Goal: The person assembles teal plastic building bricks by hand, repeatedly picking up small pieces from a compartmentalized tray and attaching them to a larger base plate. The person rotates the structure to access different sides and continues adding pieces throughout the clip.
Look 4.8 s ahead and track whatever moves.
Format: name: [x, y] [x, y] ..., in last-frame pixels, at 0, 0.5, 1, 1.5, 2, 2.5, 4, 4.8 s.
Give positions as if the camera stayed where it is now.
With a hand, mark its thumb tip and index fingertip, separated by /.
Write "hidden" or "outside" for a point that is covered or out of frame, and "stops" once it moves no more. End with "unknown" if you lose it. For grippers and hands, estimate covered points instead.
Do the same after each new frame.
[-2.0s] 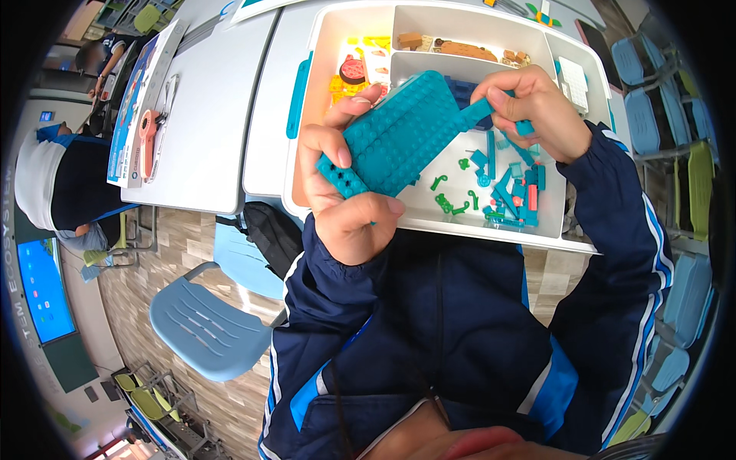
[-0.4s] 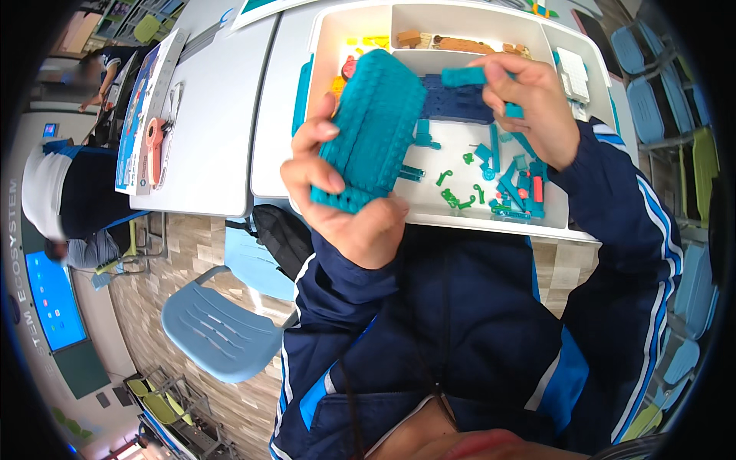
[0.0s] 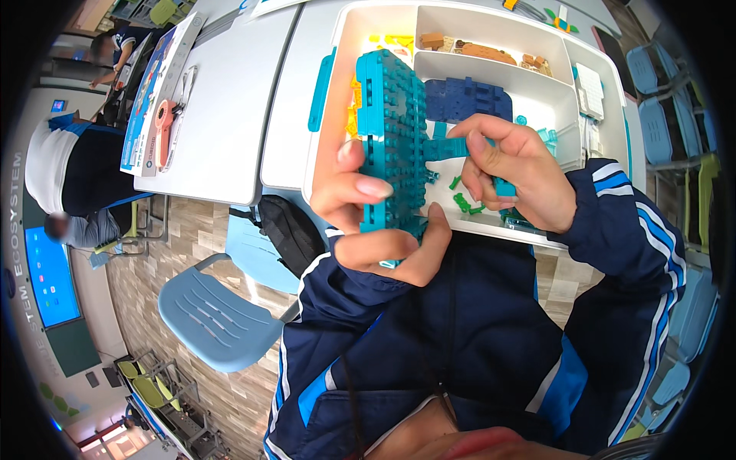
large teal studded base plate: [391, 147] [405, 148] [409, 144] [428, 154] [408, 141] [392, 145] [403, 150] [390, 159]
teal brick separator: [446, 148] [445, 150] [456, 143] [465, 151] [460, 129] [459, 140] [461, 151] [467, 131]
teal brick with cross holes: [504, 184] [498, 183] [512, 180] [510, 185] [507, 165] [516, 186] [513, 196] [526, 175]
long teal two-stud-wide plate: hidden hidden hidden hidden [446, 114] [435, 137] [432, 143] [438, 123]
left hand: [435, 204]/[400, 246] [443, 201]/[422, 256] [459, 202]/[437, 274] [476, 211]/[450, 282] [453, 204]/[392, 227] [454, 192]/[386, 209] [458, 188]/[389, 217] [466, 189]/[406, 217]
right hand: [478, 130]/[448, 145] [464, 136]/[443, 149] [479, 130]/[457, 135] [478, 142]/[458, 143] [482, 154]/[489, 149] [488, 125]/[461, 142] [486, 136]/[461, 154] [504, 111]/[474, 136]

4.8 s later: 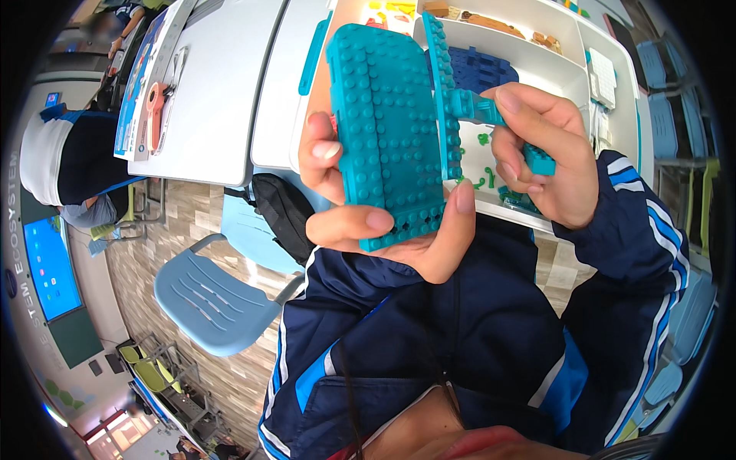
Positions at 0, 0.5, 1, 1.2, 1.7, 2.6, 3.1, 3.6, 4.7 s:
large teal studded base plate: [388, 136] [387, 137] [390, 137] [388, 139] [318, 129] [451, 121] [456, 129] [402, 70] [494, 102]
teal brick separator: [475, 108] [475, 141] [467, 146] [460, 149] [487, 114] hidden hidden [506, 166] [506, 166]
teal brick with cross holes: [538, 161] [534, 184] [522, 189] [516, 192] [543, 168] [568, 97] [579, 83] [589, 70] [492, 132]
long teal two-stud-wide plate: [443, 98] [437, 125] [432, 122] [426, 128] [352, 119] [466, 152] [469, 156] hidden hidden
left hand: [472, 173]/[403, 202] [443, 203]/[385, 209] [436, 186]/[389, 204] [437, 182]/[394, 221] [371, 168]/[289, 186] [429, 173]/[385, 96] [445, 176]/[399, 110] [400, 136]/[369, 74] [466, 153]/[457, 61]
right hand: [517, 90]/[482, 114] [503, 119]/[477, 136] [493, 129]/[471, 147] [485, 134]/[467, 155] [507, 112]/[488, 147] [580, 113]/[536, 91] [503, 153]/[488, 131] [602, 41]/[567, 8] [521, 149]/[522, 115]

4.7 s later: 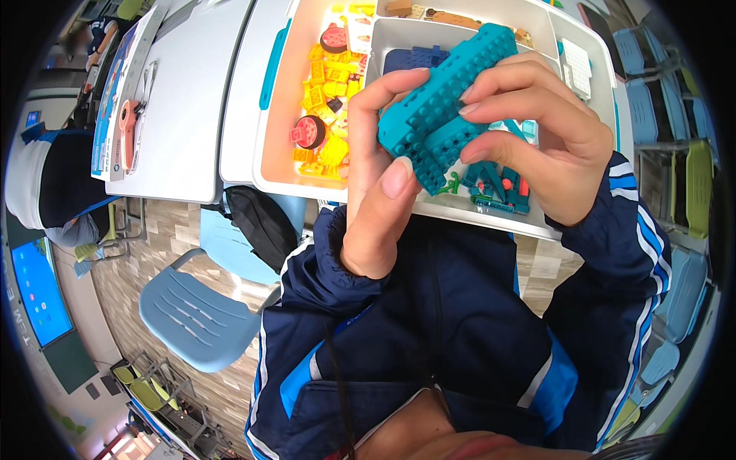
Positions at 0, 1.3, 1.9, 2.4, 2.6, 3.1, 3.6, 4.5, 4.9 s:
large teal studded base plate: [446, 106] [358, 88] [327, 98] [322, 97] [327, 90] [391, 76] [405, 67] [409, 76] [380, 95]
teal brick with cross holes: [449, 138] [308, 113] [281, 104] [284, 106] [291, 98] [358, 82] [387, 89] [390, 93] [314, 127]
teal brick with cross holes: hidden [534, 161] [534, 161] [534, 161] [528, 174] [515, 141] [411, 111] [414, 124] [350, 140]
left hand: [409, 172]/[406, 65] [299, 128]/[272, 65] [274, 109]/[265, 79] [277, 112]/[267, 80] [278, 110]/[273, 73] [357, 109]/[347, 48] [403, 140]/[364, 45] [408, 108]/[361, 48] [327, 143]/[292, 68]
right hand: [482, 152]/[479, 117] [519, 98]/[503, 51] [537, 144]/[530, 136] [530, 170]/[525, 165] [534, 179]/[529, 171] [530, 138]/[527, 138] [460, 110]/[435, 82] [457, 108]/[433, 57] [526, 76]/[521, 50]

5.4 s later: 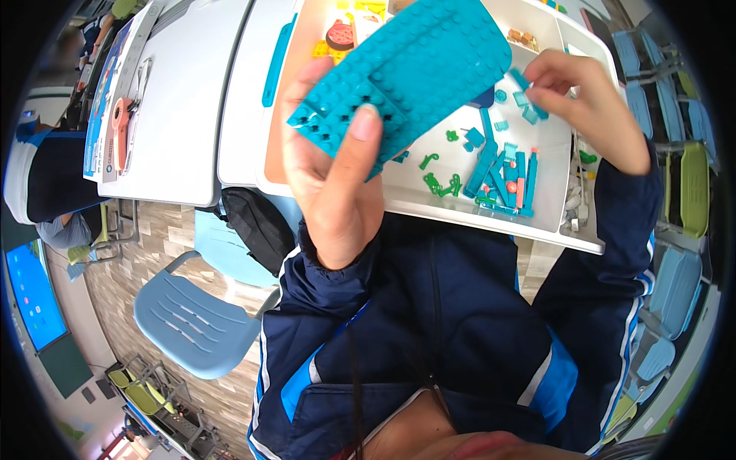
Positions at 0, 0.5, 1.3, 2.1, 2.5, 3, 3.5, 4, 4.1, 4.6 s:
large teal studded base plate: [405, 83] [440, 111] [432, 122] [384, 78] [396, 85] [433, 105] [426, 110] [426, 93] [400, 88] [406, 100]
teal brick with cross holes: [359, 103] [403, 116] [390, 134] [343, 104] [354, 110] [368, 119] [383, 129] hidden hidden hidden
teal brick with cross holes: [385, 118] [414, 139] hidden [364, 114] [378, 115] hidden hidden hidden hidden hidden
long thin teal strip: [529, 94] [470, 85] [471, 108] [394, 52] [406, 61] [459, 87] [454, 97] hidden hidden hidden
long thin teal strip: [486, 127] hidden hidden [487, 122] [488, 108] [460, 101] [460, 111] hidden hidden hidden
left hand: [361, 115]/[328, 60] [433, 128]/[387, 63] [433, 129]/[384, 79] [319, 89]/[311, 55] [338, 95]/[328, 57] [408, 103]/[388, 57] [437, 123]/[375, 69] [394, 106]/[343, 60] [349, 100]/[319, 61] [350, 99]/[312, 63]
right hand: [540, 93]/[537, 79] [519, 113]/[478, 71] [483, 114]/[473, 95] [493, 124]/[511, 123] [511, 125]/[511, 108] [518, 106]/[477, 79] [480, 70]/outside [528, 104]/[510, 29] [545, 128]/[536, 82] [526, 177]/[536, 156]

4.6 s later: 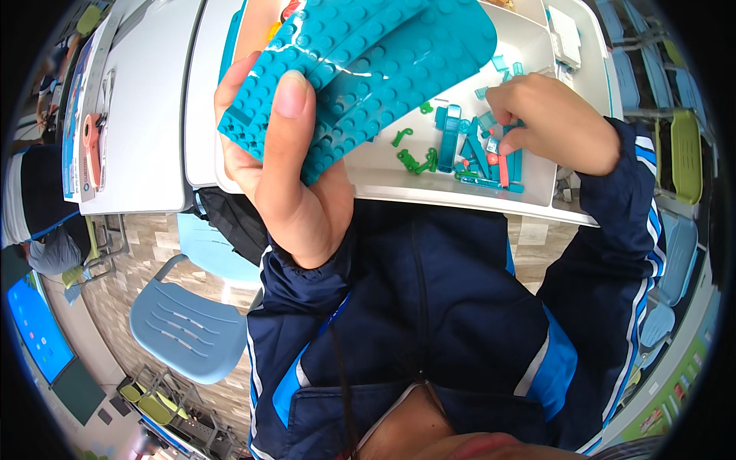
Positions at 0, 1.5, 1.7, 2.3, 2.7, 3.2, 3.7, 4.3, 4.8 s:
large teal studded base plate: [357, 75] [353, 67] [353, 68] [360, 76] [369, 80] [332, 66] [355, 70] [370, 63] [358, 68]
teal brick with cross holes: hidden hidden hidden [326, 105] [320, 108] [275, 105] hidden hidden [337, 86]
teal brick with cross holes: hidden [351, 106] [349, 111] [342, 131] [334, 133] hidden hidden hidden [358, 108]
long thin teal strip: [506, 133] [445, 32] [418, 57] [410, 66] [405, 80] hidden hidden hidden hidden
long thin teal strip: [517, 166] [517, 166] [517, 166] [517, 166] [517, 166] [517, 166] [519, 166] [460, 99] [425, 65]
left hand: [285, 84]/[248, 51] [302, 83]/[280, 38] [334, 88]/[283, 36] [405, 107]/[285, 47] [386, 114]/[297, 42] [332, 85]/[258, 49] [313, 75]/[279, 41] [322, 73]/[301, 31] [413, 107]/[303, 36]
right hand: [509, 146]/[518, 123] [525, 23]/outside [503, 27]/[483, 5] [479, 30]/outside [438, 58]/outside [508, 84]/[490, 52] [534, 145]/[531, 144] [514, 67]/[499, 54] [471, 28]/[472, 16]

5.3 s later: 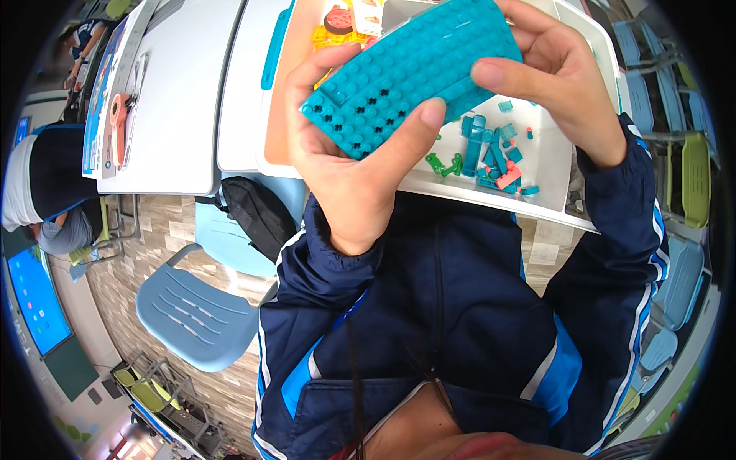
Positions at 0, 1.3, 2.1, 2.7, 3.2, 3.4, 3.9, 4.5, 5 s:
large teal studded base plate: [414, 75] [427, 84] [432, 94] [387, 76] [426, 78] [426, 81] [419, 84] [329, 72] [325, 67]
teal brick with cross holes: [371, 100] [384, 90] [396, 105] [386, 94] [377, 86] [380, 87] [374, 86] hidden hidden
small teal square tile: hidden [518, 74] [506, 63] [481, 49] [507, 36] [508, 38] hidden hidden hidden
small teal square tile: [529, 191] [529, 191] [529, 191] [528, 190] [527, 55] [514, 59] [507, 58] hidden hidden
left hand: [440, 113]/[343, 48] [413, 102]/[377, 41] [427, 117]/[388, 45] [326, 80]/[298, 41] [405, 97]/[369, 35] [407, 97]/[368, 37] [390, 99]/[358, 31] [263, 100]/[280, 44] [277, 85]/[269, 42]
right hand: [498, 77]/outside [535, 81]/[536, 61] [528, 64]/[520, 46] [523, 186]/[532, 167] [546, 66]/[538, 39] [532, 67]/[528, 37] [515, 54]/[491, 22] [426, 105]/[415, 78] [468, 15]/outside

